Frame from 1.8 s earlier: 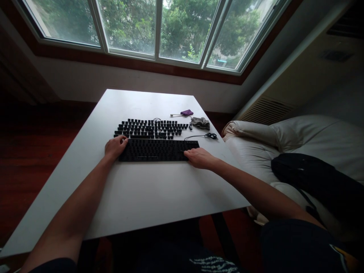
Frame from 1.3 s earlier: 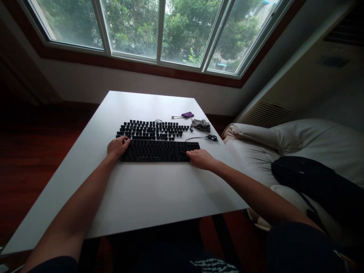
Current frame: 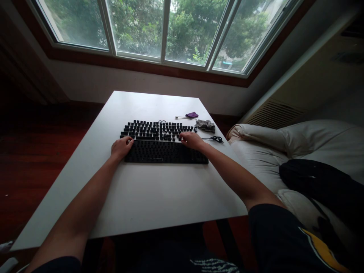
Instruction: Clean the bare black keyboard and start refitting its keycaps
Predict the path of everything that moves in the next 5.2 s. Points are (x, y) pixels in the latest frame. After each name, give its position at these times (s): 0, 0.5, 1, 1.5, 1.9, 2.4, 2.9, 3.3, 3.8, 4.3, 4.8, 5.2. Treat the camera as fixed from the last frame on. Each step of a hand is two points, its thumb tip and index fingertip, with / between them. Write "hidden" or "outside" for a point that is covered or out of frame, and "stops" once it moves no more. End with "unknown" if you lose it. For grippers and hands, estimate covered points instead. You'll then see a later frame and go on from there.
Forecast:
black keycap: (180, 139) (190, 156) (189, 158) (190, 160) hidden hidden hidden hidden hidden hidden hidden hidden
black keycap: (173, 140) (173, 140) (173, 140) (173, 140) (173, 140) (173, 140) (173, 140) (173, 139) (176, 138) (188, 159) (184, 161) hidden
right hand: (183, 142)/(180, 140) (194, 160)/(190, 157) (192, 161)/(190, 159) (192, 163)/(190, 161) (192, 168)/(190, 163) (192, 170)/(188, 165) (181, 144)/(180, 144) (174, 138)/(176, 138) (177, 138)/(177, 137) (188, 157)/(187, 157) (185, 161)/(184, 160) (186, 161)/(184, 159)

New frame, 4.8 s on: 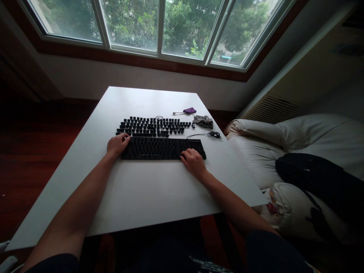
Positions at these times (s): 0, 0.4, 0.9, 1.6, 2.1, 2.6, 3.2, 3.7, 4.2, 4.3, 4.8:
black keycap: (167, 136) (167, 136) (167, 136) (167, 136) (167, 136) (167, 136) (167, 134) (170, 136) (176, 150) stops
right hand: (182, 157)/(181, 156) (183, 157)/(181, 155) (183, 156)/(181, 153) (187, 155)/(184, 149) (177, 166)/(176, 151) (177, 143)/(175, 143) (166, 134)/(169, 135) (170, 137)/(171, 137) (176, 151)/(176, 151) stops

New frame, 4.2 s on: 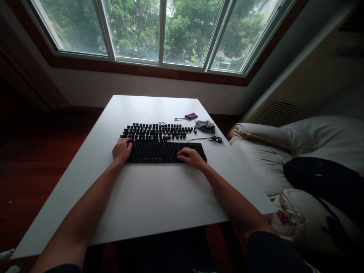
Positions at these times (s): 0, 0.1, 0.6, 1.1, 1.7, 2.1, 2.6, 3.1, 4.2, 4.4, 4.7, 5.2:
left hand: (131, 143)/(131, 140) (131, 143)/(131, 140) (131, 143)/(132, 140) (131, 143)/(131, 140) (160, 154)/(162, 152) (177, 162)/(178, 158) (178, 160)/(178, 157) (178, 160)/(178, 157) (167, 146)/(168, 146) (166, 140)/(170, 140) stops
right hand: (178, 157)/(178, 156) (178, 158)/(178, 158) (179, 157)/(178, 158) (180, 161)/(177, 159) (180, 160)/(178, 158) (181, 161)/(180, 158) (183, 157)/(181, 157) (183, 149)/(188, 156) (186, 153)/(188, 157) stops

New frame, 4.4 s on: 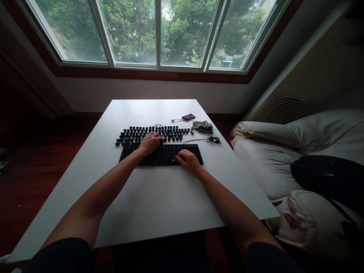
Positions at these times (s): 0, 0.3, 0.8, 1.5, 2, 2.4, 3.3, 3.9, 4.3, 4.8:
black keycap: (162, 143) (162, 142) (162, 142) (163, 141) (164, 140) (169, 150) (171, 160) stops
left hand: (159, 142)/(163, 142) (160, 142)/(165, 143) (161, 142)/(165, 143) (161, 142)/(166, 145) (162, 144)/(166, 143) (165, 153)/(171, 150) (170, 163)/(172, 160) stops

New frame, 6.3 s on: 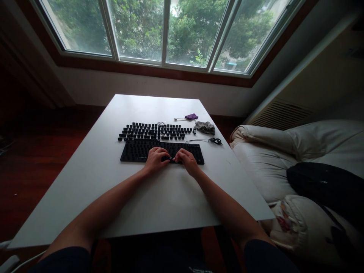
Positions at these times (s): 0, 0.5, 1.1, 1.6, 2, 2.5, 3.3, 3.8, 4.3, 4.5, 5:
black keycap: (158, 137) (158, 137) (158, 138) (158, 139) (158, 138) (162, 145) (166, 158) stops
left hand: (169, 160)/(170, 158) (168, 160)/(169, 159) (159, 144)/(160, 144) (159, 141)/(160, 140) (159, 141)/(160, 141) (163, 146)/(164, 145) (166, 159)/(167, 158) (166, 160)/(168, 158) (167, 159)/(168, 158) (166, 160)/(168, 158) (165, 160)/(164, 157)

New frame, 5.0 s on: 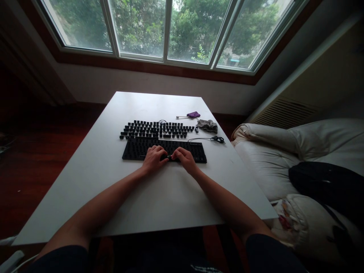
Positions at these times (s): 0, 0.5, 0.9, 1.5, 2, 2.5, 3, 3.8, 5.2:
black keycap: (156, 136) (156, 136) (156, 136) (156, 136) (156, 136) (157, 137) (161, 136) (164, 153) (164, 157)
left hand: (168, 159)/(167, 156) (167, 159)/(166, 156) (167, 159)/(167, 156) (159, 150)/(160, 149) (155, 138)/(157, 136) (158, 137)/(158, 138) (161, 137)/(161, 137) (164, 154)/(163, 153) (163, 157)/(163, 155)
right hand: (176, 152)/(175, 158) (172, 148)/(172, 156) (178, 148)/(176, 155) (172, 157)/(169, 158) (174, 158)/(169, 158) (174, 157)/(170, 157) (174, 157)/(170, 158) (169, 158)/(168, 154) (166, 158)/(166, 156)

